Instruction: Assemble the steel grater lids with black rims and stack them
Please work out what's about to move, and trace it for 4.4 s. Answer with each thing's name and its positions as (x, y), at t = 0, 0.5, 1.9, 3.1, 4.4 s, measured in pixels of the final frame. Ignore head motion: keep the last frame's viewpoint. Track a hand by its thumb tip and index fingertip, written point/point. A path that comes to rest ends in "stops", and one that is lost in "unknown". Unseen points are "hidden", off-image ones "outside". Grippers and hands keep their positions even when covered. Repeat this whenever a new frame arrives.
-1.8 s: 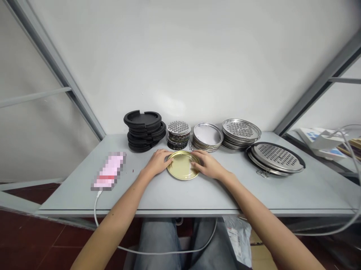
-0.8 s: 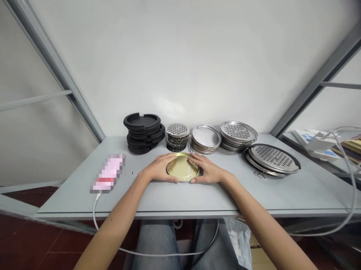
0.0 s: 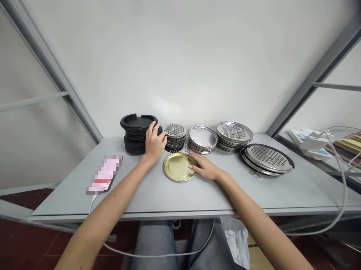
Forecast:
perforated steel grater disc: (174, 130) (175, 130) (173, 111) (180, 160) (182, 160)
left hand: (166, 136)/(167, 135) (170, 135)/(170, 135) (168, 115)/(171, 116) (169, 162)/(171, 163) (172, 166)/(174, 168)
right hand: (189, 166)/(186, 155) (189, 168)/(185, 155) (190, 172)/(186, 155) (189, 164)/(187, 156) (195, 155)/(195, 150)

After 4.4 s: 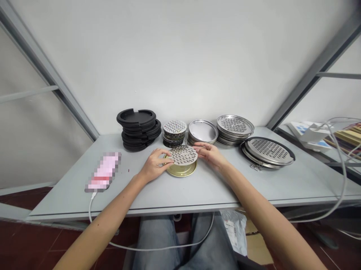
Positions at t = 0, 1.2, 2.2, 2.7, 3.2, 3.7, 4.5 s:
perforated steel grater disc: (183, 155) (182, 162) (180, 164) (181, 164) stops
left hand: (172, 162)/(174, 163) (172, 178)/(173, 152) (173, 180)/(172, 162) (173, 181)/(172, 163) (172, 182)/(172, 164) (171, 182)/(173, 164) (172, 182)/(175, 162)
right hand: (195, 150)/(195, 145) (192, 153)/(190, 152) (189, 159)/(188, 159) (191, 154)/(189, 156) (190, 160)/(189, 160) (185, 158)/(182, 154) (185, 156)/(184, 157)

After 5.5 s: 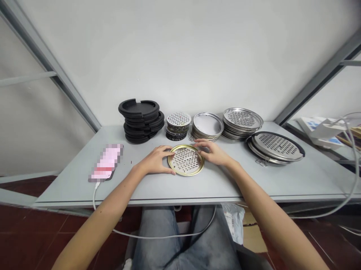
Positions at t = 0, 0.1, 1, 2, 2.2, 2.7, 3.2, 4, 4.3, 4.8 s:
right hand: (198, 151)/(192, 147) (199, 153)/(195, 150) (197, 156)/(195, 154) (200, 160)/(196, 153) (200, 160)/(197, 153) (200, 161)/(197, 153) (199, 161)/(197, 155) (196, 154)/(197, 152) stops

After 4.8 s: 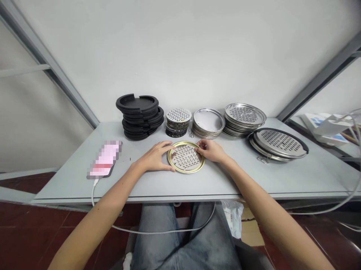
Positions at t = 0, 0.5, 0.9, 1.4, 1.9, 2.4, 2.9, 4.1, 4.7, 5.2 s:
left hand: (174, 172)/(177, 149) (181, 168)/(183, 147) (183, 170)/(182, 144) (182, 168)/(182, 145) (182, 164)/(181, 142) (182, 164)/(180, 141) (182, 170)/(183, 146) (182, 170)/(182, 152) (177, 156)/(175, 144) (174, 152)/(175, 146)
right hand: (195, 149)/(198, 148) (195, 148)/(197, 148) (195, 148)/(196, 148) (195, 148)/(196, 147) (189, 167)/(183, 148) (189, 166)/(183, 151) (191, 151)/(189, 145) (194, 149)/(193, 149) (189, 166)/(184, 149) (187, 167)/(181, 153)

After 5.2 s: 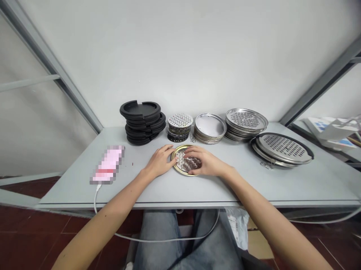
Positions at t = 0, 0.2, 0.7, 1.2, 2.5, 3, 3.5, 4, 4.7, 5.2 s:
gold metal lid: (188, 160) (190, 159) (192, 154) (193, 155) (193, 154) (194, 155) (193, 158) stops
perforated steel grater disc: (188, 160) (189, 159) (192, 155) (194, 155) (193, 155) (193, 156) (193, 158) stops
left hand: (176, 157)/(177, 151) (177, 158)/(178, 150) (179, 162)/(180, 156) (181, 168)/(185, 163) (180, 163)/(185, 163) (180, 162)/(184, 162) (178, 158)/(178, 158) (182, 164)/(181, 153) (185, 171)/(181, 150) (186, 170)/(181, 150)
right hand: (190, 173)/(183, 158) (190, 169)/(183, 161) (189, 163)/(184, 159) (190, 163)/(186, 160) (190, 163)/(187, 160) (190, 162)/(188, 161) (189, 168)/(186, 159) (195, 158)/(191, 155) (193, 160)/(191, 159) (193, 158)/(191, 160)

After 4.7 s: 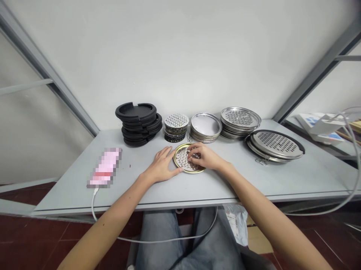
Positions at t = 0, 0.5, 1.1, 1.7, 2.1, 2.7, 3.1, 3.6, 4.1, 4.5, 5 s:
gold metal lid: (190, 158) (190, 159) (190, 159) (192, 158) (187, 157) (179, 156) stops
perforated steel grater disc: (190, 158) (190, 159) (189, 157) (198, 144) (207, 151) (211, 155) stops
left hand: (183, 170)/(178, 150) (183, 170)/(178, 150) (183, 171)/(178, 150) (183, 174)/(184, 166) (181, 171)/(182, 166) (177, 172)/(173, 147) (179, 168)/(176, 156) stops
right hand: (190, 159)/(188, 159) (190, 158)/(188, 159) (189, 156)/(188, 159) (200, 142)/(200, 144) (209, 148)/(207, 150) (185, 155)/(181, 154) (180, 162)/(179, 165) stops

